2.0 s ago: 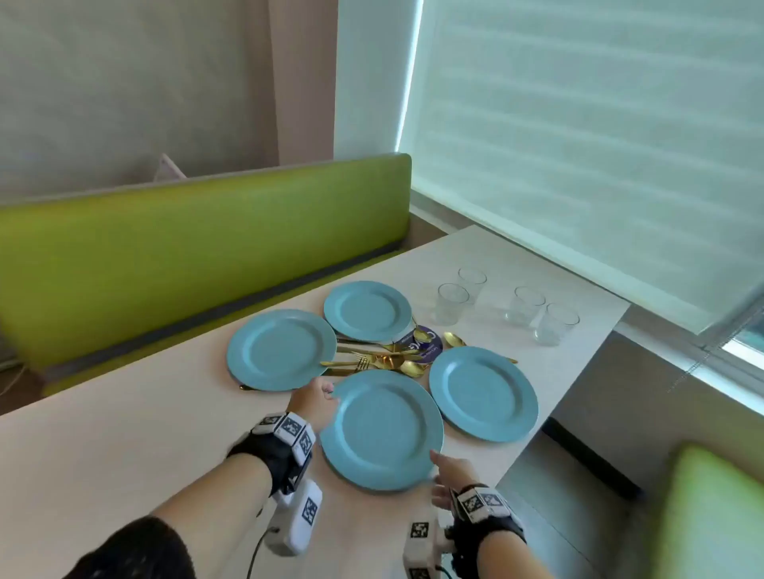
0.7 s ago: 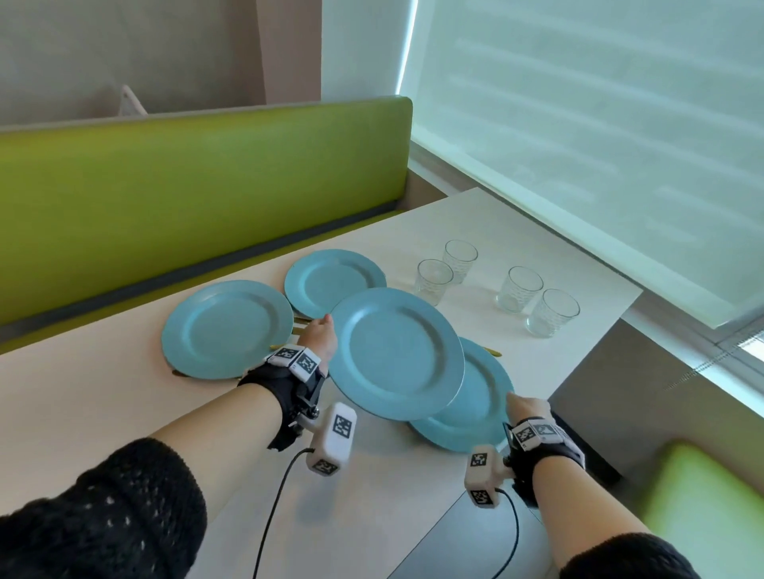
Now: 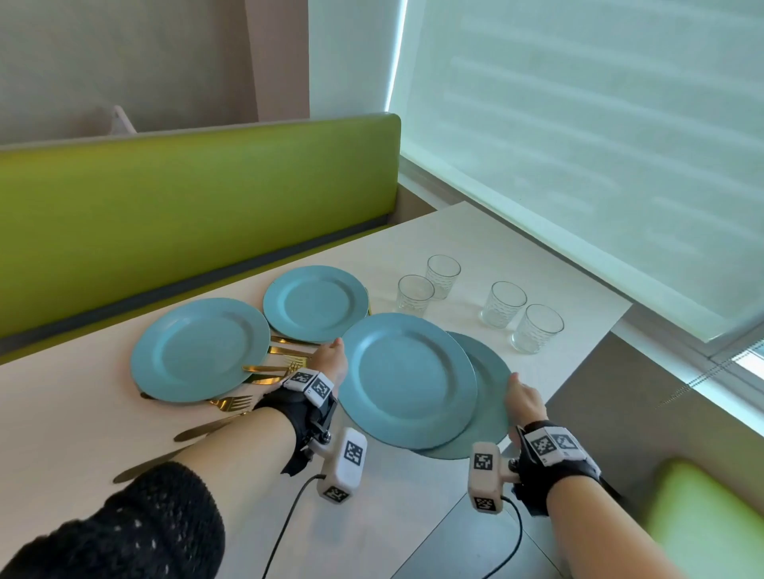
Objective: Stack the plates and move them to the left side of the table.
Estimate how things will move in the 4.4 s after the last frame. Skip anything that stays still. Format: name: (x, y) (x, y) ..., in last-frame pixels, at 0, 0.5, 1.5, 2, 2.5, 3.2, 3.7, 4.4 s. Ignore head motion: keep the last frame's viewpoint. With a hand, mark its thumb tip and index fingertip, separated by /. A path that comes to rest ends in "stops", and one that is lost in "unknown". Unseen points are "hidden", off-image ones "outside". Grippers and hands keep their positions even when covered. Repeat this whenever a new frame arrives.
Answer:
blue plate: (407, 380) (397, 364) (312, 376) (254, 339) (263, 311) (261, 312) (280, 306) (282, 305)
blue plate: (480, 400) (396, 367) hidden hidden hidden hidden hidden hidden
blue plate: (199, 349) (199, 349) (191, 344) (130, 318) (243, 318) hidden hidden hidden
blue plate: (315, 303) (315, 303) (315, 303) (315, 303) (315, 303) (332, 297) (343, 282) (277, 299)
left hand: (335, 337)/(338, 349) (316, 335)/(317, 331) (127, 346)/(146, 356) (52, 327)/(74, 332) (141, 304)/(157, 310) (170, 282)/(186, 293) (196, 277)/(206, 286) (180, 274)/(192, 286)
right hand: (520, 376)/(509, 395) (468, 354)/(451, 366) (357, 346)/(336, 347) (302, 306)/(289, 316) (316, 285)/(317, 298) (344, 317)/(351, 324) (356, 286)/(350, 302) (341, 294)/(340, 306)

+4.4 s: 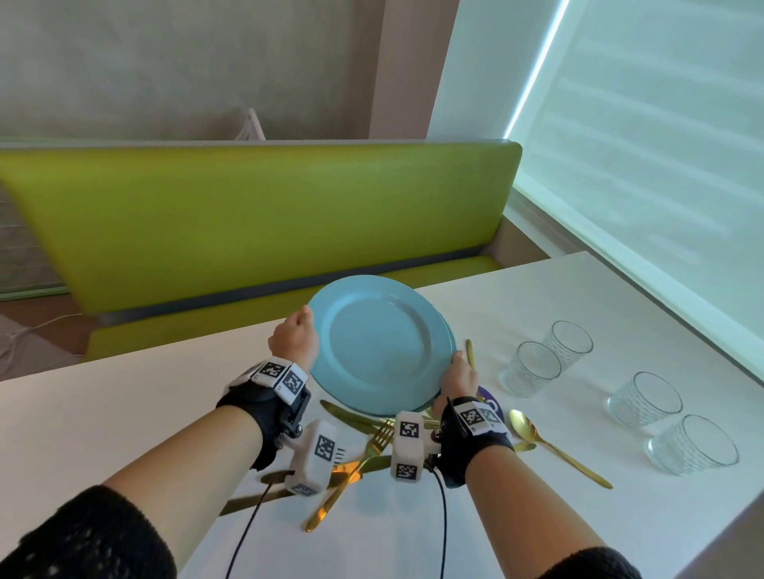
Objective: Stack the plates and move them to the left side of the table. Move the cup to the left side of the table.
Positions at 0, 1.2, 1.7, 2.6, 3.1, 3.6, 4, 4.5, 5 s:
blue plate: (380, 344) (125, 460) (108, 436) (104, 420) stops
clear drinking glass: (530, 369) (530, 369) (530, 369) (530, 369) (530, 369) (530, 369) (530, 366) (506, 351) (500, 347)
left hand: (299, 307)/(304, 316) outside outside outside (301, 352)/(305, 363) (452, 333)/(458, 337) (459, 341)/(465, 342) (512, 378)/(484, 334) (524, 366)/(488, 334)
right hand: (455, 355)/(446, 364) (150, 447)/(163, 461) (125, 426)/(149, 437) (166, 415)/(204, 407) (462, 452)/(461, 444) (526, 403)/(560, 394) (507, 378)/(548, 367) (495, 369)/(508, 350) (514, 366)/(510, 356)

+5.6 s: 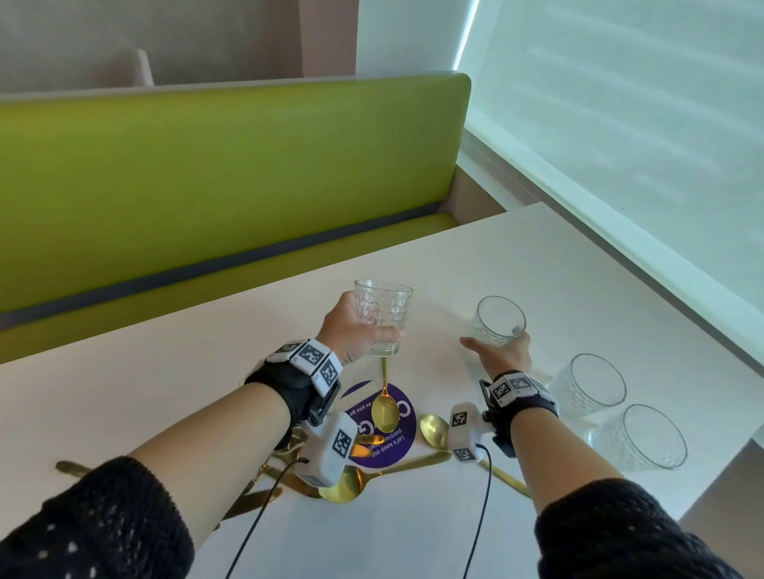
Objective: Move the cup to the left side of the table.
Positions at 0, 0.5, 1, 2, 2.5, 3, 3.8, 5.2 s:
clear drinking glass: (381, 316) (381, 323) (278, 406) outside outside outside hidden hidden
clear drinking glass: (495, 324) (496, 331) (409, 398) outside outside outside stops
left hand: (408, 335)/(377, 305) (412, 342)/(381, 313) (324, 427)/(301, 372) outside outside outside outside (408, 357)/(407, 344)
right hand: (463, 337)/(514, 334) (471, 337)/(510, 333) (381, 408)/(432, 379) outside outside outside outside (543, 381)/(610, 404)

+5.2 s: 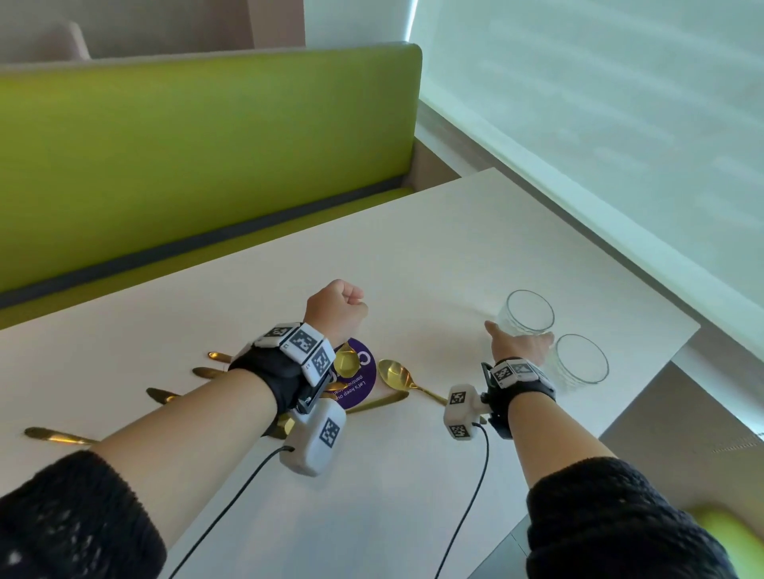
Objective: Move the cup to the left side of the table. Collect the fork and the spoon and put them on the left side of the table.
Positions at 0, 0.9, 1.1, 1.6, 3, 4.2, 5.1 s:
clear drinking glass: (523, 316) (450, 332) (456, 349) (445, 345) outside outside outside
clear drinking glass: (573, 363) (573, 363) (573, 363) (573, 363) outside outside outside
left hand: (360, 303)/(360, 293) (458, 369)/(435, 316) (475, 384)/(452, 336) (467, 376)/(459, 339) outside outside outside
right hand: (490, 322)/(549, 338) (438, 352)/(441, 336) (456, 354)/(450, 353) (547, 398)/(592, 402) outside/(216, 570) outside outside

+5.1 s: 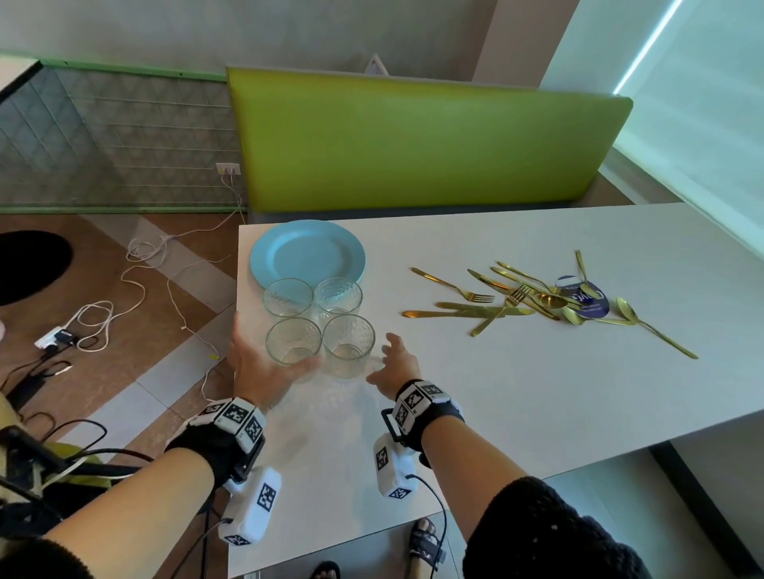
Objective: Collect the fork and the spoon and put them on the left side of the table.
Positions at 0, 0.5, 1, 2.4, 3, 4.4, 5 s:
gold fork: (452, 286) (452, 286) (454, 289) (471, 257) (492, 271) (476, 261) (476, 254)
gold fork: (499, 312) (499, 312) (499, 312) (508, 302) (499, 272) (484, 256) (484, 249)
gold fork: hidden hidden (558, 289) (558, 289) (558, 289) (540, 289) (527, 240)
left hand: (324, 361)/(240, 317) (436, 254)/(427, 233) (450, 275)/(446, 269) (475, 256)/(481, 261) (496, 271)/(505, 275) (478, 259)/(490, 263) (480, 252)/(490, 256)
right hand: (369, 378)/(387, 336) (492, 332)/(496, 324) (531, 317)/(539, 314) (504, 299)/(504, 309) (496, 270)/(505, 280) (553, 288)/(551, 295) (526, 246)/(518, 254)

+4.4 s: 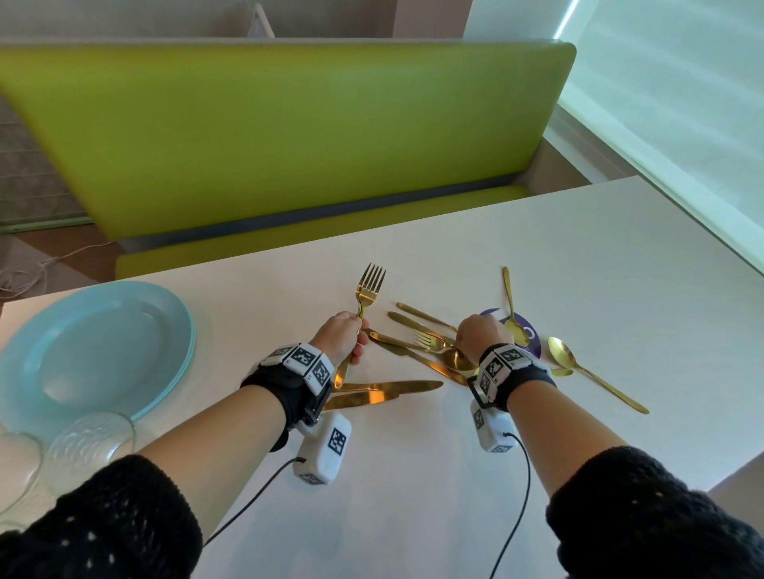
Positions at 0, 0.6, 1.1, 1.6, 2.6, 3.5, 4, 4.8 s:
gold fork: (359, 315) (357, 307) (365, 315) (353, 311) (354, 347) (363, 303) (376, 299) (387, 321)
gold fork: (361, 316) (359, 308) (367, 317) (354, 312) (355, 347) (363, 304) (376, 301) (386, 321)
gold fork: (446, 347) (409, 298) (367, 320) (355, 311) (357, 347) (366, 302) (379, 297) (389, 321)
gold fork: (434, 320) (434, 320) (434, 320) (434, 319) (375, 336) (367, 305) (380, 303) (387, 322)
gold spoon: (510, 308) (510, 308) (510, 308) (510, 308) (510, 308) (507, 287) (507, 294) (393, 337)
left hand: (355, 319)/(368, 327) (355, 310)/(368, 317) (362, 317)/(374, 329) (349, 309)/(363, 318) (378, 320)/(381, 340) (366, 305)/(374, 310) (379, 302)/(387, 307) (391, 317)/(395, 333)
right hand: (468, 336)/(468, 342) (419, 295)/(412, 302) (371, 320)/(373, 322) (458, 319)/(455, 319) (382, 336)/(379, 336) (501, 299)/(504, 302) (511, 310)/(512, 317) (409, 313)/(406, 317)

